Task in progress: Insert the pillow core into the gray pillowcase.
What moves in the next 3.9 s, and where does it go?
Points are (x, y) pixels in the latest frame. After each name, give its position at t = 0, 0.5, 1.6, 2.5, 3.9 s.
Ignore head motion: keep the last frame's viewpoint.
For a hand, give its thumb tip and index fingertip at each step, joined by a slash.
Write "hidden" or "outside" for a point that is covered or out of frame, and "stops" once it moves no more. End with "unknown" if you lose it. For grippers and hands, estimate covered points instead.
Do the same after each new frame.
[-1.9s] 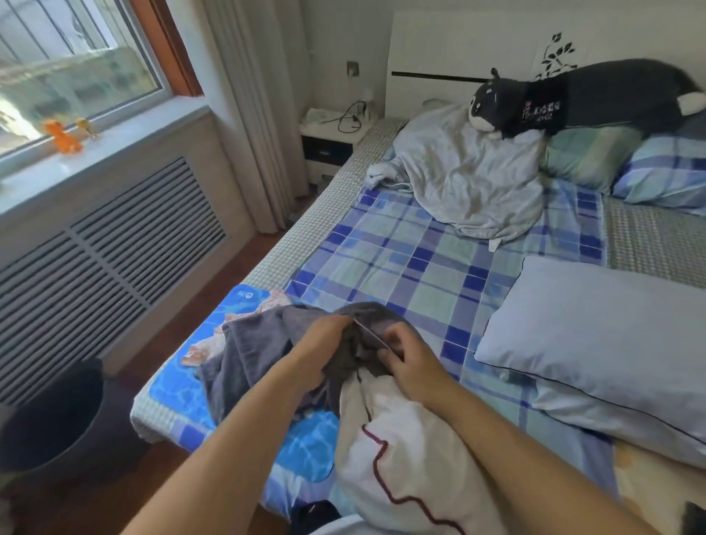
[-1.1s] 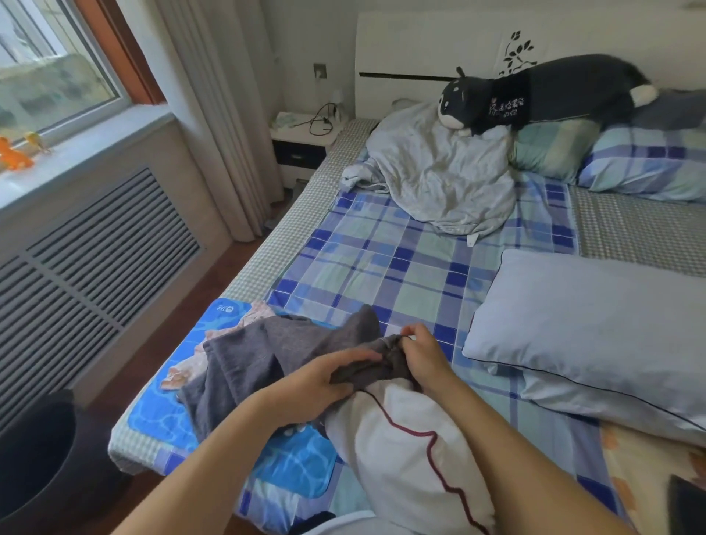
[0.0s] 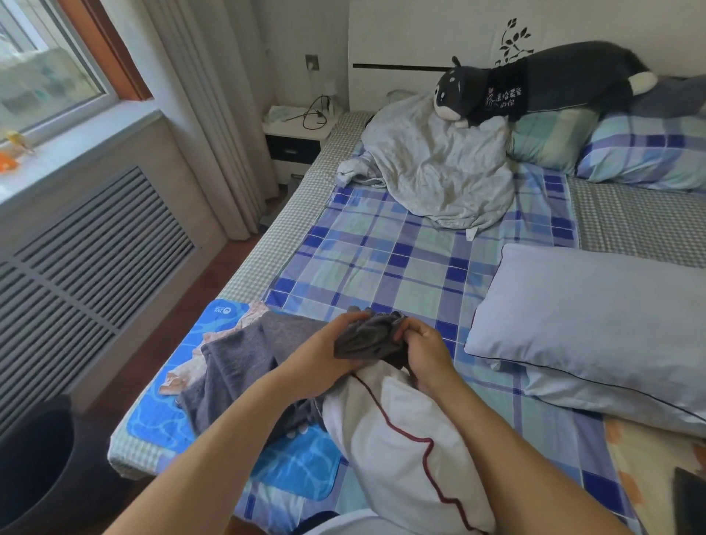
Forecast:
gray pillowcase: (364, 340) (362, 347) (336, 350) (363, 369) (406, 392)
white pillow core with red piping: (403, 443) (404, 450) (401, 451) (416, 458) (477, 474)
left hand: (369, 356)/(373, 316) (366, 376)/(364, 366) (323, 343)/(334, 325) (363, 370)/(370, 342) (401, 385)/(412, 344)
right hand: (400, 335)/(383, 333) (395, 345)/(395, 343) (380, 358)/(360, 357) (395, 363)/(381, 356) (476, 430)/(485, 409)

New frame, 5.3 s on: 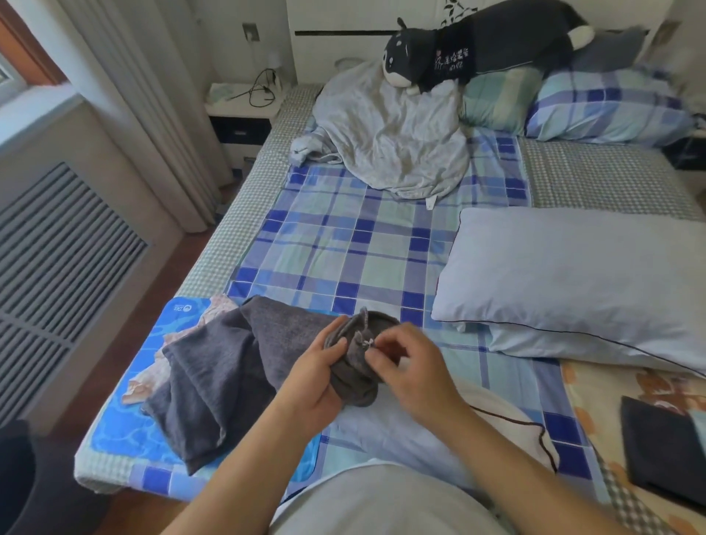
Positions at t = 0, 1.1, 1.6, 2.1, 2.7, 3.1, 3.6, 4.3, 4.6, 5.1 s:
gray pillowcase: (353, 370) (373, 353) (353, 403) (355, 394) (371, 392) (365, 416) (370, 389) (336, 378) (325, 398) (353, 403)
white pillow core with red piping: (441, 436) (438, 383) (424, 424) (398, 438) (401, 437) (402, 446) (406, 437) (389, 438) (391, 406) (401, 383)
left hand: (346, 341)/(356, 320) (369, 343)/(379, 302) (371, 383)/(376, 343) (346, 389)/(335, 363) (357, 392)/(376, 384) (356, 421)/(367, 425) (353, 404)/(374, 414) (331, 383)/(343, 357) (328, 391)/(327, 377) (349, 385)/(352, 374)
right hand: (375, 350)/(378, 348) (417, 354)/(405, 348) (397, 372)/(392, 365) (368, 375)/(368, 378) (383, 386)/(384, 377) (396, 433)/(371, 404) (404, 400)/(386, 377) (344, 341)/(363, 343) (370, 321)/(359, 315) (366, 324)/(363, 334)

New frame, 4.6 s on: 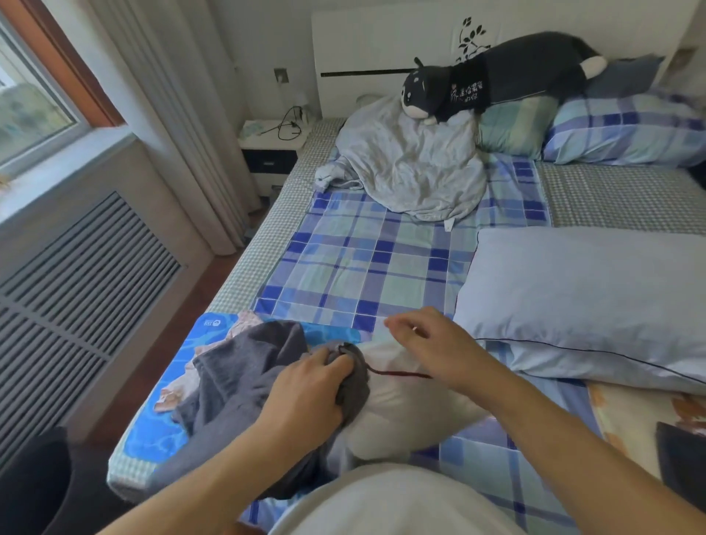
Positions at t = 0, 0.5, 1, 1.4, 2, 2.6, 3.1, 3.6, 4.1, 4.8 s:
gray pillowcase: (344, 397) (371, 401) (357, 401) (366, 411) (418, 349) (429, 389) (363, 324) (360, 299) (362, 291) (335, 294)
white pillow core with red piping: (406, 403) (415, 381) (425, 368) (420, 299) (465, 275) (517, 374) (416, 394) (399, 396) (394, 398) (392, 400)
left hand: (347, 390)/(347, 379) (366, 382)/(369, 373) (365, 351)/(362, 345) (380, 362)/(377, 350) (398, 388)/(401, 389) (380, 389)/(387, 391) (348, 336)/(344, 316) (342, 341)/(342, 334) (366, 340)/(363, 332) (359, 334)/(361, 335)
right hand: (386, 324)/(376, 319) (383, 329)/(380, 338) (383, 295)/(393, 297) (384, 345)/(378, 322) (490, 279)/(488, 264) (488, 307)/(516, 324) (427, 328)/(425, 326) (402, 324)/(402, 331) (388, 366)/(396, 333) (387, 322)/(388, 310)

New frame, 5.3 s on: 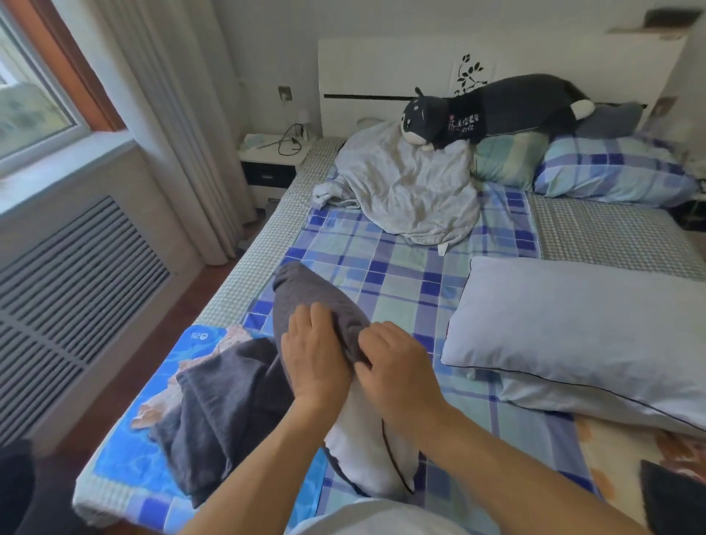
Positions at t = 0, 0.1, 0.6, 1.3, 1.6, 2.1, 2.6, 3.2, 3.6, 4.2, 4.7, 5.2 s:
gray pillowcase: (325, 309) (342, 310) (381, 338) (396, 359) (411, 349) (408, 382) (373, 454) (354, 442) (344, 456) (356, 484) (349, 504) (380, 532)
white pillow core with red piping: (366, 441) (364, 436) (402, 429) (457, 354) (468, 350) (410, 361) (365, 419) (367, 470) (339, 471) (346, 492) (343, 502) (374, 502)
left hand: (334, 335)/(330, 330) (331, 323)/(330, 320) (373, 401)/(374, 396) (357, 443)/(364, 446) (372, 436)/(380, 440) (366, 343)/(367, 333) (338, 433)/(370, 434) (410, 497)/(423, 468) (442, 501)/(465, 466) (454, 533)/(452, 531) outside (344, 522)/(346, 529)
right hand: (366, 350)/(369, 358) (365, 348)/(369, 356) (428, 341)/(436, 322) (476, 448)/(476, 445) (445, 389)/(453, 398) (353, 373)/(358, 392) (440, 406)/(455, 406) (482, 444)/(488, 421) (490, 458)/(486, 454) (498, 467)/(499, 469) (413, 419)/(412, 401) (402, 421)/(419, 445)

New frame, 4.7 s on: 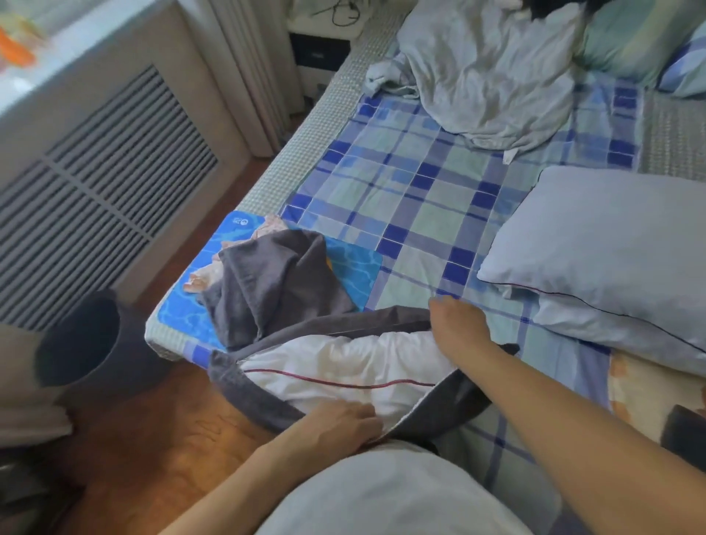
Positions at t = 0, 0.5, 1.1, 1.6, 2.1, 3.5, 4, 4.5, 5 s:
gray pillowcase: (347, 375) (366, 400) (438, 393) (406, 379) (400, 349) (409, 370) (450, 359) (477, 362) (464, 366)
white pillow core with red piping: (347, 375) (371, 378) (450, 388) (398, 359) (412, 358) (403, 356) (410, 359) (413, 343) (462, 363)
left hand: (372, 439)/(366, 439) (342, 389)/(344, 395) (409, 381)/(403, 380) (379, 399)/(369, 389) (281, 324)/(283, 323) (450, 382)/(468, 372) (525, 440)/(563, 424) (468, 391)/(508, 383) (438, 338)/(453, 326)
right hand: (432, 321)/(435, 305) (417, 316)/(430, 341) (518, 377)/(524, 369) (401, 311)/(397, 295) (348, 366)/(321, 345) (574, 426)/(575, 398) (597, 431)/(592, 412) (655, 389)/(646, 385) (614, 378)/(605, 360)

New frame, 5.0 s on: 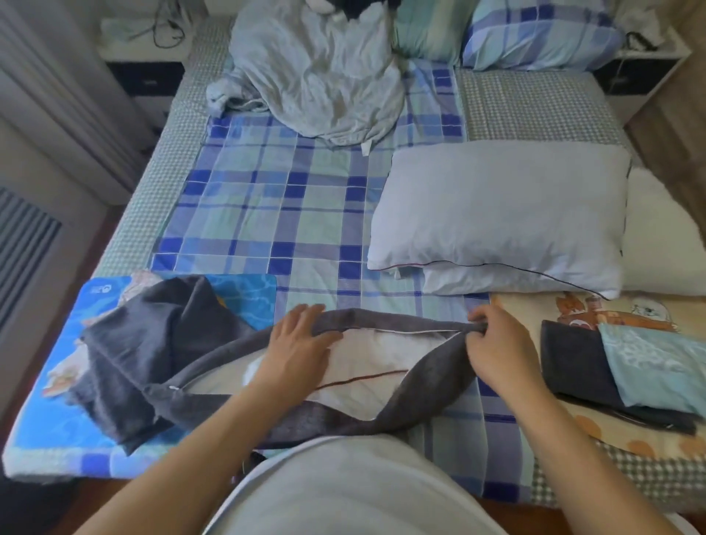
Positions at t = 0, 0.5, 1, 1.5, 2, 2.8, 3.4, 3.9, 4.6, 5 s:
gray pillowcase: (325, 386) (342, 393) (338, 390) (353, 388) (338, 380) (330, 383) (338, 393) (333, 396) (336, 387) (335, 387)
white pillow core with red piping: (347, 370) (352, 359) (343, 380) (367, 347) (344, 333) (316, 360) (340, 366) (326, 380) (341, 389) (349, 356)
left hand: (329, 349)/(340, 331) (262, 347)/(268, 335) (254, 367)/(269, 370) (300, 410)/(296, 400) (228, 365)/(224, 379) (273, 417)/(269, 424) (279, 369)/(291, 358) (228, 391)/(239, 378) (266, 415)/(253, 432) (255, 388)/(258, 393)
right hand: (475, 330)/(465, 316) (483, 303)/(474, 294) (417, 386)/(420, 382) (428, 347)/(448, 341) (438, 304)/(450, 309) (370, 307)/(369, 293) (404, 355)/(388, 357) (408, 396)/(407, 382) (414, 380)/(409, 375) (414, 357)/(417, 309)

